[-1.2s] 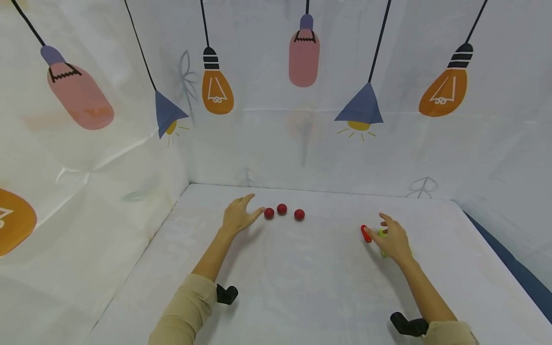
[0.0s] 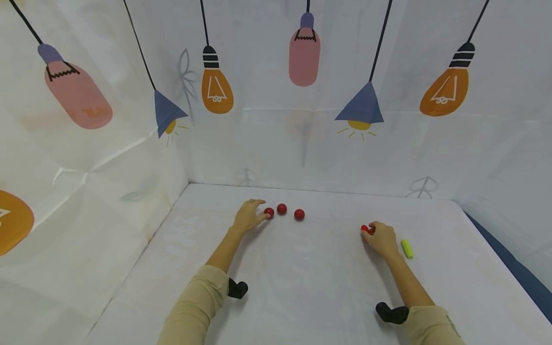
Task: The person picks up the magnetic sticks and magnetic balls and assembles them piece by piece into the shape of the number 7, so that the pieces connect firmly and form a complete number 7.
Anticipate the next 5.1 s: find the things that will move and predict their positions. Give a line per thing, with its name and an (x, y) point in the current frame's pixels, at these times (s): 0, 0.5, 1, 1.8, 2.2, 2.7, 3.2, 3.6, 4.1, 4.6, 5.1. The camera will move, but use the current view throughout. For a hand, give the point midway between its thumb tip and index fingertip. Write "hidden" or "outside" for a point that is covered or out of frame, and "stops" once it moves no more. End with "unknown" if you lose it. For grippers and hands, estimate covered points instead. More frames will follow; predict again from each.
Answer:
red magnetic ball: (269, 213) (269, 213) (268, 213) (267, 217) (268, 221) (273, 224) (282, 227) (286, 232) (287, 234) (292, 231) (292, 231)
left hand: (267, 210) (270, 211) (270, 213) (268, 219) (270, 221) (274, 225) (282, 228) (288, 233) (290, 235) (295, 233) (294, 232)

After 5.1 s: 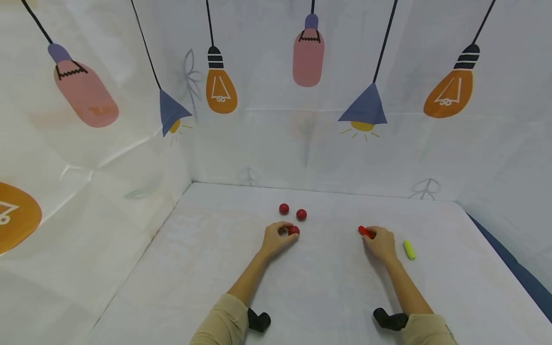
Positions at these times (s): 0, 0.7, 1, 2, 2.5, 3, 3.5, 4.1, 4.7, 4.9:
red magnetic stick: (365, 232) (343, 231) (335, 231) (315, 230) (311, 230) (308, 230) (306, 230) stops
right hand: (369, 235) (346, 235) (338, 235) (316, 234) (311, 234) (308, 235) stops

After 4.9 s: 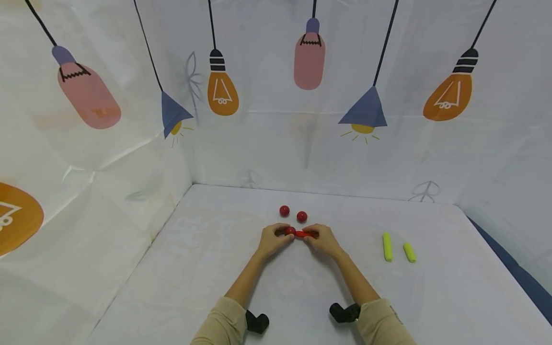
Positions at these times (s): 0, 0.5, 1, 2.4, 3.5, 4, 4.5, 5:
red magnetic ball: (302, 217) (302, 217) (302, 217) (302, 216) (314, 220) (321, 228) (321, 234) (320, 235)
right hand: (305, 238) (306, 237) (313, 224) (299, 218) (315, 221) (321, 229) (322, 236) (321, 237)

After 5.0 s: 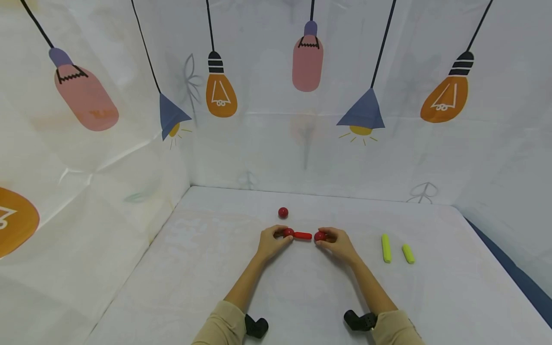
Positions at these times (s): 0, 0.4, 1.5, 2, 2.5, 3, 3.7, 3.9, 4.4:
long yellow-green magnetic stick: (386, 248) (386, 248) (386, 248) (386, 248) (386, 248) (386, 248) (384, 248) (384, 248) (373, 249)
right hand: (320, 238) (317, 240) (328, 241) (358, 237) (383, 236) (391, 244) (390, 247) (389, 247) (380, 248)

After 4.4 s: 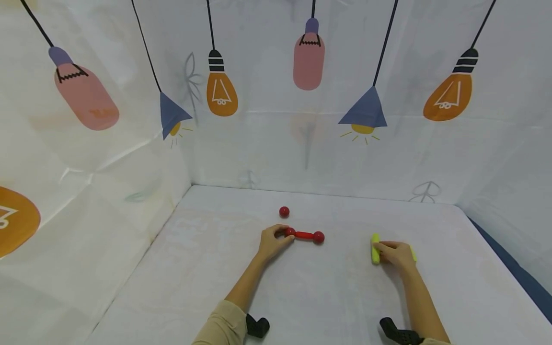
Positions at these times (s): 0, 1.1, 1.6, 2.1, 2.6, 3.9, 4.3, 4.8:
long yellow-green magnetic stick: (375, 249) (348, 254) (337, 257) (328, 258) (321, 257) (314, 255) stops
right hand: (382, 248) (354, 253) (342, 256) (333, 257) (325, 256) (318, 252) stops

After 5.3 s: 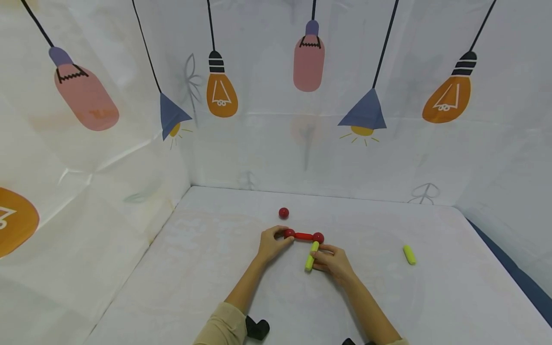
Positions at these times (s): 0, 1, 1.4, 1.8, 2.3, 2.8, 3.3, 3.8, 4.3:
left hand: (292, 235) (292, 235) (288, 234) (301, 249) (314, 254) stops
right hand: (316, 252) (316, 253) (316, 253) (317, 253) (317, 253) (320, 255) (325, 259) (356, 252) (407, 246)

